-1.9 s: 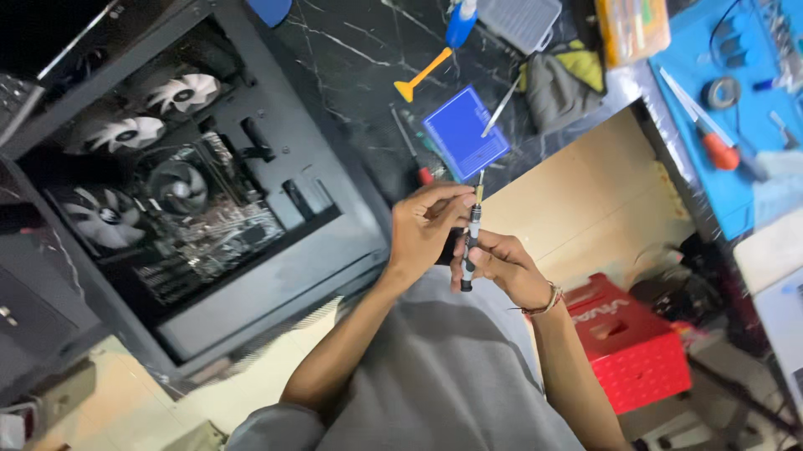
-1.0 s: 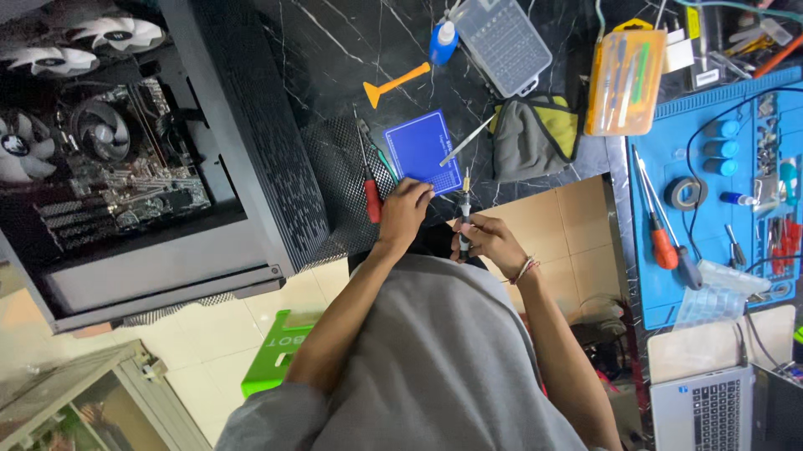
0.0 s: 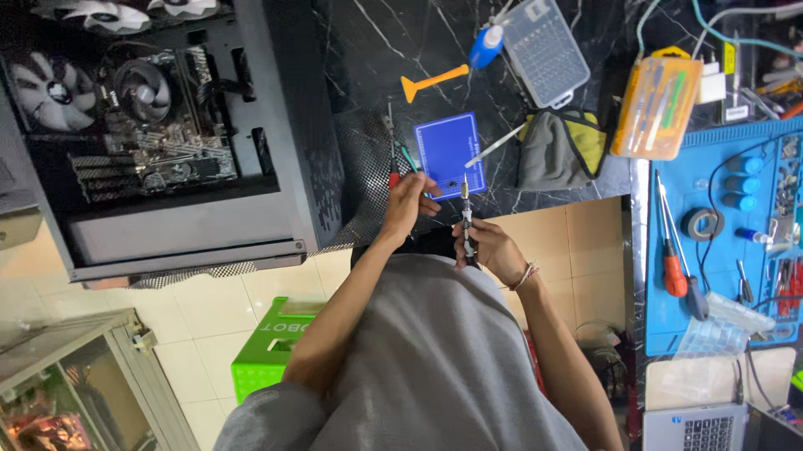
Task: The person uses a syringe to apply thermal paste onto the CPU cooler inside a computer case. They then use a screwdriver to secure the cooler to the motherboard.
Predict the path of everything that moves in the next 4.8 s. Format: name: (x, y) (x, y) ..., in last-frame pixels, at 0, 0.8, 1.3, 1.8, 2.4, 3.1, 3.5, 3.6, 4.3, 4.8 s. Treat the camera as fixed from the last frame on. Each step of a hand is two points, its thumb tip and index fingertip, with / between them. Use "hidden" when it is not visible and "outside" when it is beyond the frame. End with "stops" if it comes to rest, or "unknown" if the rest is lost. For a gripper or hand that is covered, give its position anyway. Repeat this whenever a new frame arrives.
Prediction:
precision screwdriver with black and silver handle: (467, 223) (364, 205) (205, 140) (165, 48) hidden hidden hidden hidden hidden hidden
left hand: (421, 177)/(433, 185) (325, 184)/(325, 155) (190, 155)/(182, 135) (237, 167)/(230, 160) (239, 150)/(233, 137) (223, 152)/(217, 142) (221, 151)/(215, 142) (219, 150)/(213, 140) (223, 132)/(224, 127) (231, 132)/(230, 124)
right hand: (465, 231)/(451, 232) (392, 223)/(373, 204) (222, 149)/(215, 137) (149, 49)/(156, 51) (171, 29)/(178, 21) (171, 52)/(160, 44) (151, 56)/(153, 48) (151, 57)/(151, 45) (157, 61)/(149, 50) (158, 66)/(155, 43)

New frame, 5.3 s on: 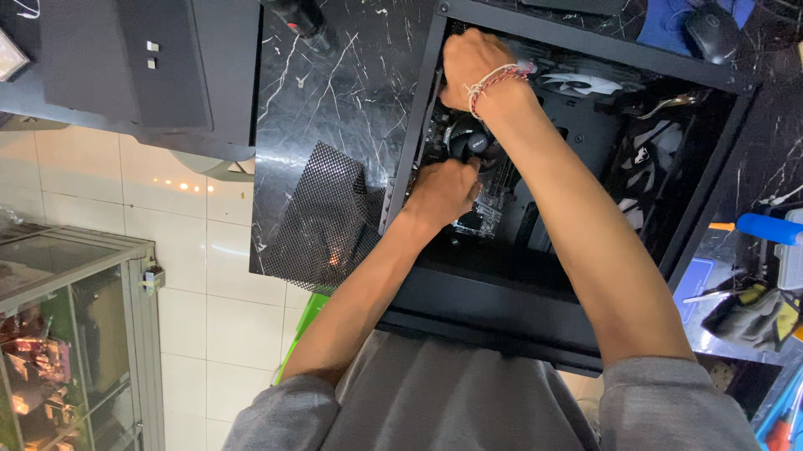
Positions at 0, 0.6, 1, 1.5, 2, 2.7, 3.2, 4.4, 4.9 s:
right hand: (452, 91)/(460, 69) (462, 84)/(463, 77) (463, 82)/(463, 92) (459, 91)/(467, 83) (467, 81)/(465, 98) (459, 95)/(462, 80) (463, 83)/(475, 76) (466, 82)/(494, 86) (461, 82)/(483, 78)

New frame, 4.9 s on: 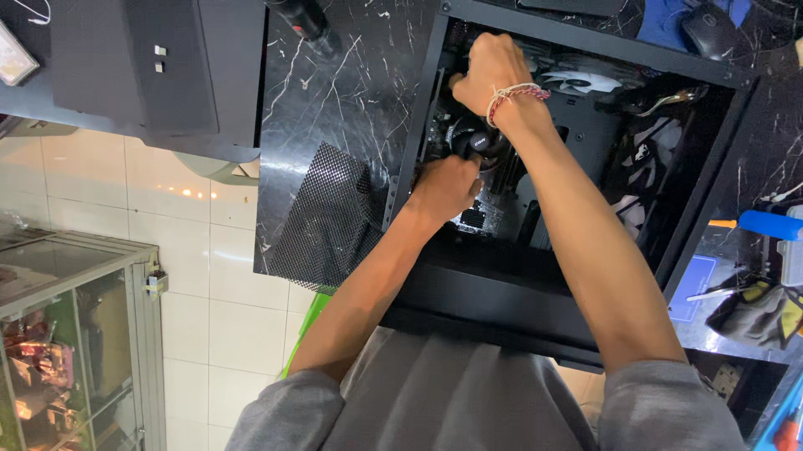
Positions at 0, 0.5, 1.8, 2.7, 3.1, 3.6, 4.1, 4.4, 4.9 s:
precision screwdriver with black and silver handle: hidden hidden (499, 104) (487, 174) (487, 173) (488, 171) (488, 171) (489, 170) (487, 164)
left hand: (478, 181)/(473, 171) (478, 180)/(473, 173) (488, 154)/(475, 139) (501, 170)/(488, 170) (494, 169)/(483, 175) (496, 168)/(489, 165) (498, 165)/(486, 170) stops
right hand: (463, 84)/(485, 80) (461, 83)/(479, 72) (511, 110)/(508, 120) (449, 108)/(455, 104) (463, 108)/(456, 107) (462, 106)/(456, 107) (475, 98)/(474, 100) (474, 97)/(472, 99) (461, 101)/(467, 108)

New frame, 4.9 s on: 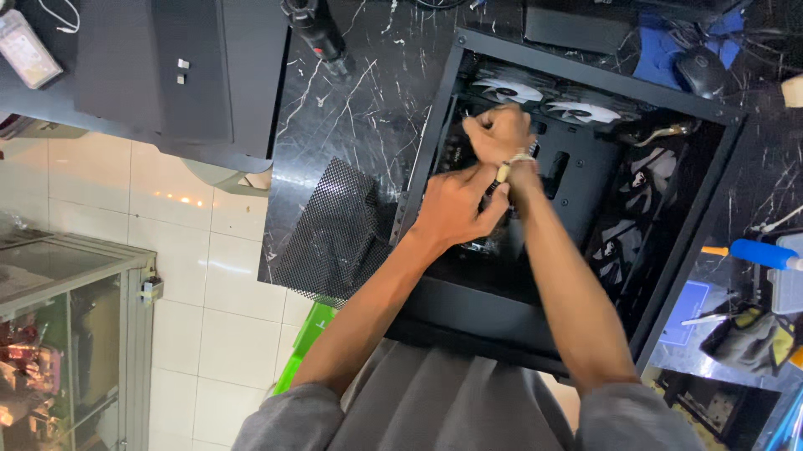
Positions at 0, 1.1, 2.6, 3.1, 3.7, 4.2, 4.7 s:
precision screwdriver with black and silver handle: (494, 185) (491, 197) (509, 185) (511, 177) (499, 102) (482, 95) (494, 101)
left hand: (503, 182)/(491, 189) (498, 195)/(491, 188) (514, 189)/(515, 182) (510, 169)/(503, 164) (491, 198)/(477, 194) stops
right hand: (467, 125)/(473, 131) (513, 177)/(514, 170) (536, 158)/(528, 155) (517, 196)/(518, 167) (486, 107)/(489, 102) (470, 104)/(480, 99) (474, 113)/(485, 111)

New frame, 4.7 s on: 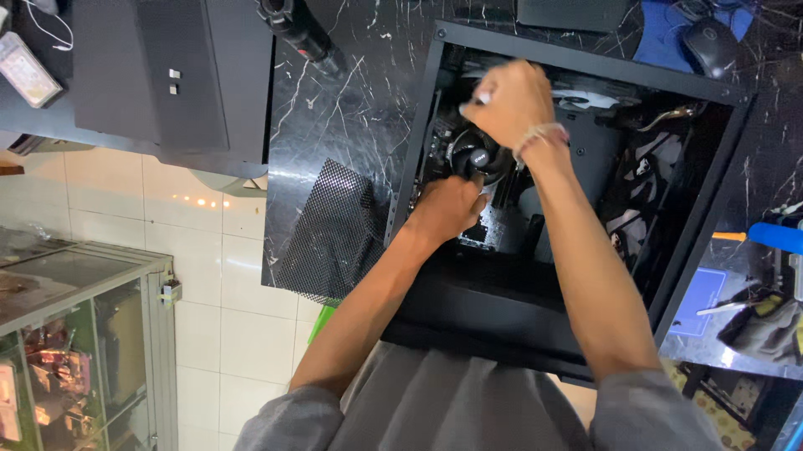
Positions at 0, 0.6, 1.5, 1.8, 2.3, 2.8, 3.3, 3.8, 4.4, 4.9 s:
precision screwdriver with black and silver handle: (484, 96) (531, 119) (485, 114) (479, 111) (474, 88) (469, 86) stops
left hand: (486, 199)/(475, 191) (485, 199)/(477, 191) (484, 202)/(476, 193) (484, 201)/(476, 191) (484, 199)/(473, 193) (484, 200)/(473, 193) (490, 189)/(484, 188) (445, 63)/(450, 20) stops
right hand: (464, 110)/(475, 108) (547, 110)/(545, 113) (474, 111)/(477, 108) (466, 110)/(469, 106) (463, 94)/(463, 88) (458, 94)/(462, 88) (454, 93)/(457, 87) (455, 97)/(459, 92) (455, 99)/(458, 88) (449, 100)/(462, 91)

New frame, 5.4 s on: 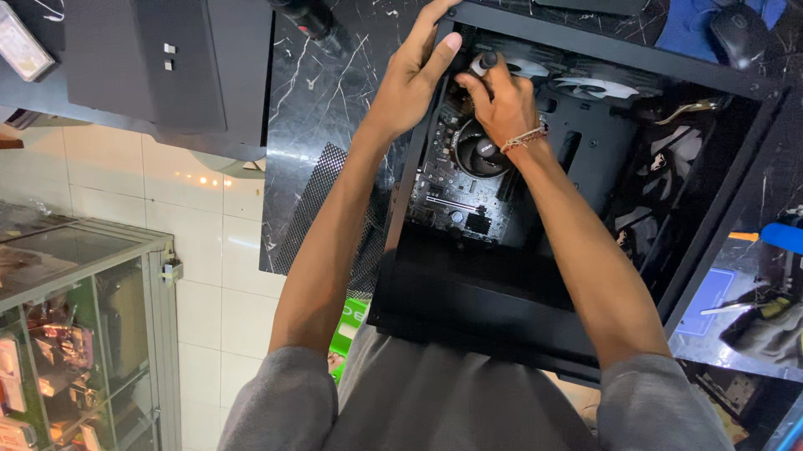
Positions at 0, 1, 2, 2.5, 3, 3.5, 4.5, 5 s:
precision screwdriver with black and silver handle: (481, 65) (475, 66) (477, 64) (478, 63) (477, 63) (467, 78) (474, 78) (462, 75)
left hand: (454, 38)/outside (454, 38)/outside (444, 55)/(451, 6) (434, 72)/(442, 26) stops
right hand: (462, 78)/(477, 69) (462, 79)/(470, 71) (462, 77)/(468, 71) (465, 74)/(469, 68) (464, 76)/(467, 67) (459, 89)/(456, 88) (466, 94)/(458, 78) (450, 91)/(475, 74)

